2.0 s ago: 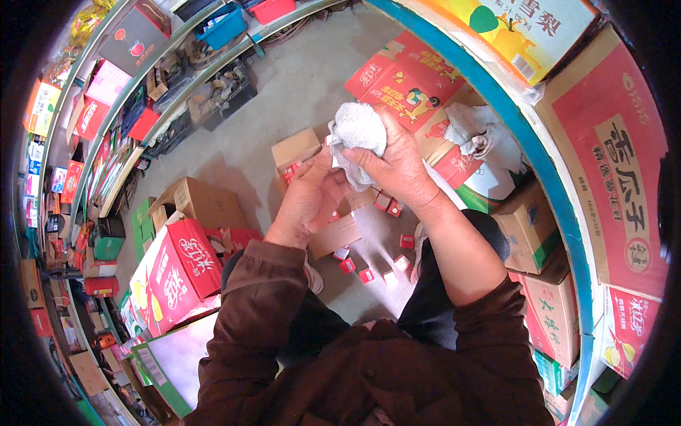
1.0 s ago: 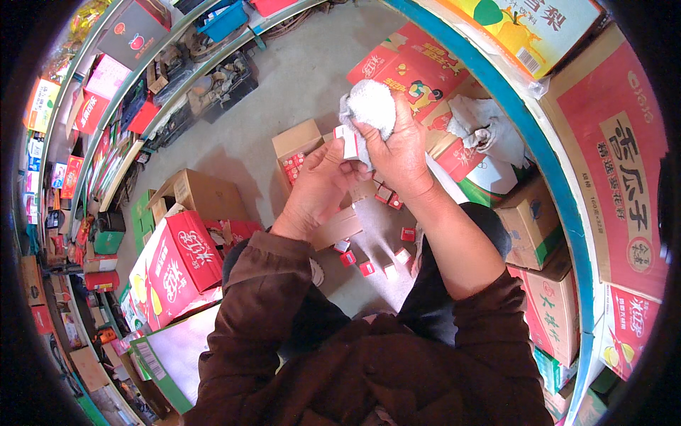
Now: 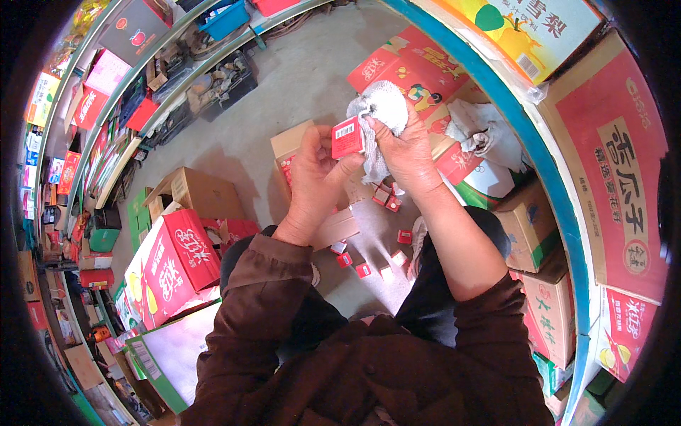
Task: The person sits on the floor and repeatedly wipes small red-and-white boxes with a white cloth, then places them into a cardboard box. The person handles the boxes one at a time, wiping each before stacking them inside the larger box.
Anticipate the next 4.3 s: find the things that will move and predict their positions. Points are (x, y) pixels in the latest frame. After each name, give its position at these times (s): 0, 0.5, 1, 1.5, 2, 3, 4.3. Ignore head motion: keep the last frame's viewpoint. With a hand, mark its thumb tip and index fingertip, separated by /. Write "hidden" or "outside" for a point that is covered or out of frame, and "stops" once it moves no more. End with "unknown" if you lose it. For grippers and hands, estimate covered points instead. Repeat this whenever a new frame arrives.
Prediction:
white cloth: (380, 115) (396, 113) (374, 118) (391, 122) (392, 118) (405, 118) (408, 118)
left hand: (362, 155)/(341, 134) (360, 161)/(335, 128) (354, 162)/(337, 134) (340, 133)/(341, 124) (360, 154)/(345, 121) (331, 133)/(347, 131) (339, 146)/(351, 128)
right hand: (363, 121)/(374, 97) (395, 100)/(390, 93) (358, 120)/(369, 98) (395, 104)/(390, 95) (384, 113)/(389, 93) (408, 100)/(407, 89) (402, 106)/(407, 91)

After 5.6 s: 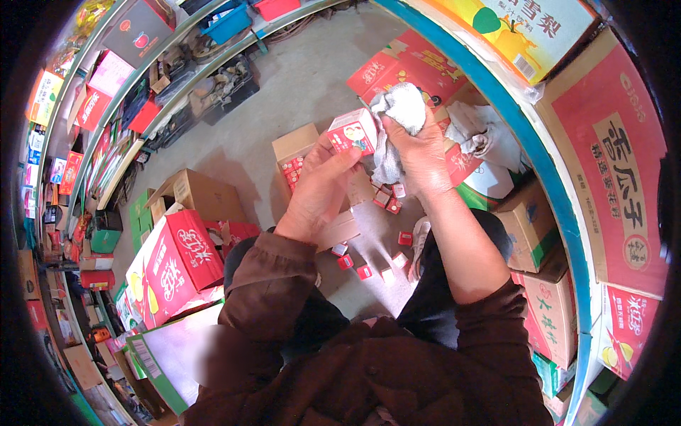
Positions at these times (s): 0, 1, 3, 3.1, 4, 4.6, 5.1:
white cloth: (396, 119) (380, 186) (389, 171) (387, 171) (395, 171) (396, 169) (409, 173)
small red-and-white box: (353, 134) (345, 147) (325, 180) (326, 182) (323, 177) (326, 181) (337, 193)
left hand: (354, 148)/(353, 128) (348, 146)/(352, 138) (333, 187)/(327, 185) (335, 188)/(329, 187) (330, 190)/(336, 189) (331, 193)/(335, 190) (374, 239)/(367, 230)
right hand: (384, 118)/(396, 96) (360, 148)/(359, 131) (388, 133)/(387, 129) (386, 133)/(385, 128) (395, 128)/(391, 129) (393, 126)/(391, 126) (402, 120)/(399, 126)

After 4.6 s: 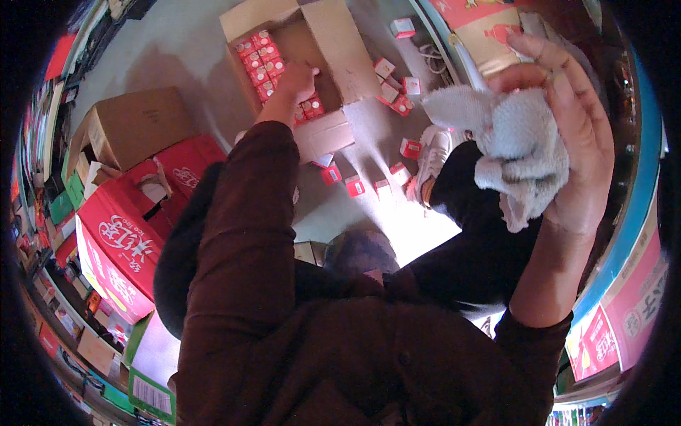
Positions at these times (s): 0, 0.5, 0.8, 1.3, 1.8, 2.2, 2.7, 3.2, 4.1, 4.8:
white cloth: (514, 144) (538, 169) (557, 183) (569, 151) (609, 119) (545, 151) (528, 58) (556, 78) (577, 78) (500, 110)
small red-and-white box: (313, 78) (310, 95) stops
small red-and-white box: (354, 186) (354, 186) (354, 186) (376, 165) (500, 103) (480, 114) (515, 134) (547, 168) (569, 324) (514, 235)
left hand: (310, 77)/(316, 73) (371, 147)/(361, 134) (356, 196)/(350, 178) (371, 170)/(368, 151) (442, 110)/(440, 40) (454, 129)/(457, 58) (458, 124)/(466, 41) (521, 151)/(478, 51) (535, 262)/(547, 142) (431, 188)/(474, 70)
right hand: (564, 69)/(508, 33) (604, 88)/(560, 66) (631, 125)/(588, 86) unknown

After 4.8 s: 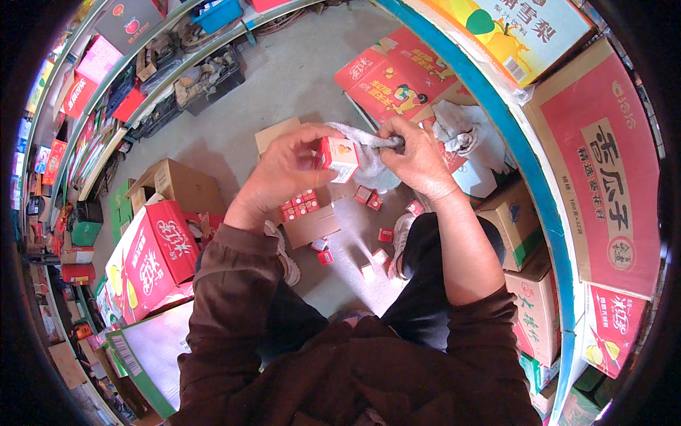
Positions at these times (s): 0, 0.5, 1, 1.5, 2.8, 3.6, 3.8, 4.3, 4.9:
white cloth: (368, 151) (365, 164) (371, 156) (381, 147) (391, 135) (397, 137) (408, 133) (382, 146) (384, 146)
small red-and-white box: (337, 159) (317, 123) (333, 134) (341, 145) (354, 135) (355, 132) (354, 133) (346, 161) (349, 159)
left hand: (334, 177)/(340, 136) (311, 137)/(316, 95) (335, 159)/(334, 108) (343, 164)/(350, 121) (352, 160)/(350, 115) (359, 162)/(346, 113) (353, 160)/(345, 115) (352, 170)/(357, 130) (353, 169)/(358, 131)
right hand: (383, 151)/(383, 136) (390, 130)/(365, 132) (354, 173)/(346, 139) (353, 156)/(356, 120) (373, 142)/(368, 121) (375, 151)/(373, 113) (387, 130)/(375, 107) (358, 150)/(353, 138) (350, 156)/(344, 141)

